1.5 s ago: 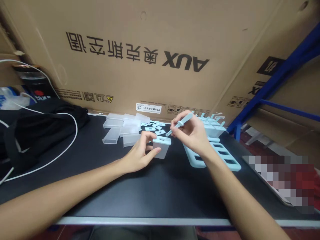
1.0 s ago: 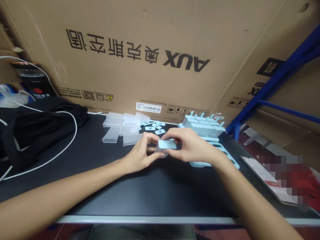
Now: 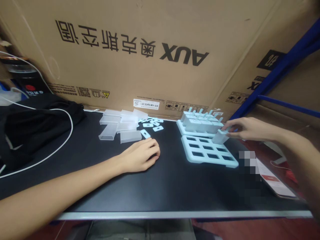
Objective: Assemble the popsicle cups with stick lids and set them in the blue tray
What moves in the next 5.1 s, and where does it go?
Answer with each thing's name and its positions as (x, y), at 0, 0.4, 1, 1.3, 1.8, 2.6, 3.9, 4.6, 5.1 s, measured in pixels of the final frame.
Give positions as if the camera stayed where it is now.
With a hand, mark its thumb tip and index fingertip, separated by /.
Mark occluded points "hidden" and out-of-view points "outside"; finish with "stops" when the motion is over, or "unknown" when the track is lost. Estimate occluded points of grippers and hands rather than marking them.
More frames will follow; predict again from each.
clear popsicle cup: (130, 137) (135, 137) (142, 139) (144, 141) (139, 126) (146, 135) (145, 144) (152, 143) (194, 128)
blue slotted lid: hidden hidden hidden hidden hidden (155, 128) (151, 143) (153, 134) (199, 121)
blue popsicle stick: hidden hidden hidden hidden hidden hidden hidden (156, 122) (204, 118)
left hand: (157, 156)/(157, 157) (151, 146)/(150, 142) (143, 146)/(148, 137) (143, 146)/(149, 135) (142, 130)/(139, 119) (149, 143)/(152, 129) (151, 153)/(157, 136) (152, 146)/(149, 133) (150, 143)/(151, 137)
right hand: (228, 133)/(223, 130) (226, 134)/(223, 132) (205, 142)/(203, 142) (200, 137)/(198, 136) (160, 132)/(156, 130) (157, 127)/(157, 121) (154, 122)/(151, 121) (158, 133)/(156, 129) (204, 125)/(198, 123)

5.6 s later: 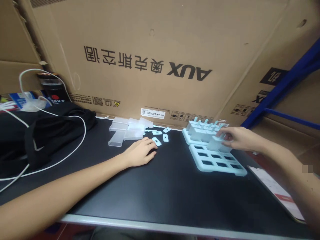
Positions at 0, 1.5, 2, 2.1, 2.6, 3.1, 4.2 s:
clear popsicle cup: (134, 135) (157, 146) (155, 145) (154, 145) (157, 148) (155, 151) (152, 155)
blue slotted lid: (157, 141) (167, 141) (162, 143) (161, 144) (160, 148) (159, 151) (158, 147)
blue popsicle stick: hidden hidden hidden hidden hidden (151, 129) (169, 133)
left hand: (156, 152)/(158, 150) (153, 152)/(156, 138) (159, 154)/(156, 135) (159, 156)/(157, 136) (159, 149)/(165, 143) (157, 147)/(161, 150) (154, 140)/(159, 148)
right hand: (223, 141)/(218, 138) (167, 144)/(168, 143) (163, 142)/(167, 142) (161, 142)/(166, 148) (159, 145)/(161, 152) (156, 130)/(155, 130) (164, 137)/(166, 133)

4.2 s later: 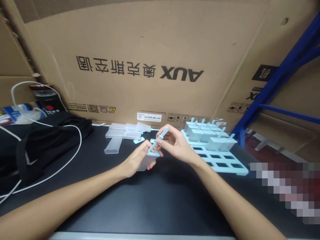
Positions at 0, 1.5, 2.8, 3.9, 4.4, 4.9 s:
clear popsicle cup: (147, 162) (159, 157) (201, 144) stops
blue slotted lid: (153, 153) (161, 151) (204, 139) stops
blue popsicle stick: (160, 138) (165, 146) (209, 136) stops
clear popsicle cup: (114, 145) (114, 145) (114, 145) (152, 163) (149, 155) (148, 159)
blue slotted lid: hidden hidden hidden (165, 145) (156, 150) (152, 158)
left hand: (148, 146)/(155, 153) (164, 157)/(157, 145) (185, 142)/(185, 136) (156, 176)/(159, 163) (156, 172)/(152, 144) (158, 169)/(158, 156)
right hand: (158, 141)/(160, 137) (165, 157)/(164, 154) (204, 140)/(200, 131) (166, 148)/(170, 146) (158, 151)/(160, 153) (155, 155)/(157, 162)

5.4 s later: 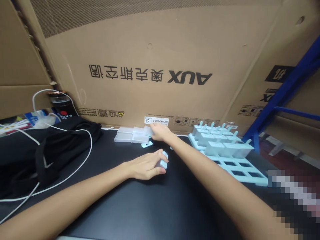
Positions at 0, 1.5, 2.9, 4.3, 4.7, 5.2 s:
clear popsicle cup: (158, 161) (152, 155) (158, 154) (252, 163) (257, 163) (257, 163)
blue slotted lid: (164, 160) (158, 154) (160, 145) (255, 155) (256, 156) (259, 157)
blue popsicle stick: hidden hidden (162, 131) (259, 151) (261, 151) (263, 151)
clear popsicle cup: hidden hidden hidden (140, 138) (134, 126) (140, 136)
left hand: (165, 170)/(167, 162) (160, 163)/(159, 150) (159, 153)/(153, 147) (137, 143)/(137, 136) (128, 128)/(127, 127) (144, 142)/(140, 130)
right hand: (153, 134)/(151, 127) (179, 135)/(182, 137) (162, 138)/(162, 131) (261, 157)/(250, 153) (248, 144)/(246, 146) (163, 145)/(166, 144)

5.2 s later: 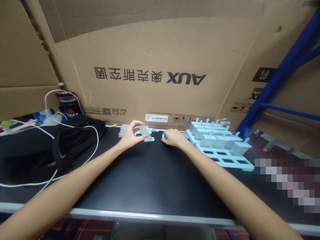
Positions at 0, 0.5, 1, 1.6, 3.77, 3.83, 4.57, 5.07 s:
clear popsicle cup: (143, 131) (151, 137) (149, 139) (149, 144) (155, 145) (155, 145) (179, 139) (228, 149)
blue slotted lid: (163, 137) (159, 131) (154, 137) (152, 143) (157, 137) (157, 137) (180, 130) (229, 142)
blue popsicle stick: hidden hidden hidden hidden hidden hidden (184, 126) (233, 137)
left hand: (147, 136)/(143, 126) (155, 143)/(153, 130) (153, 144)/(153, 132) (155, 146)/(155, 144) (155, 146)/(153, 137) (155, 146)/(153, 136) (151, 143)/(151, 137) (130, 130)/(126, 127)
right hand: (163, 140)/(166, 139) (162, 133)/(162, 137) (156, 136)/(156, 146) (160, 135)/(158, 141) unknown

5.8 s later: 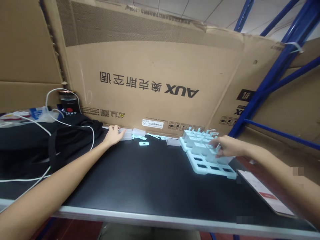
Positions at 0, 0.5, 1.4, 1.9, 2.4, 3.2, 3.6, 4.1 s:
clear popsicle cup: (174, 142) (169, 143) (161, 144) (157, 146) (153, 146) (145, 143) (148, 144) (148, 145)
blue slotted lid: (144, 143) (147, 143) (155, 155) (156, 154) (154, 153) (146, 136) (150, 137) (148, 138)
blue popsicle stick: hidden hidden (152, 135) (152, 135) (152, 135) (152, 134) (154, 126) (149, 133)
left hand: (125, 129)/(120, 128) (145, 145)/(146, 143) (152, 157)/(152, 146) (152, 158)/(152, 146) (151, 156)/(152, 146) (148, 142)/(145, 136) (150, 144)/(145, 136) (150, 144)/(145, 136)
right hand: (217, 153)/(212, 147) (160, 139)/(159, 137) (161, 144)/(165, 144) (155, 153)/(157, 148) (151, 155)/(152, 146) (158, 138)/(156, 137) (154, 121)/(155, 124) (148, 136)/(152, 137)

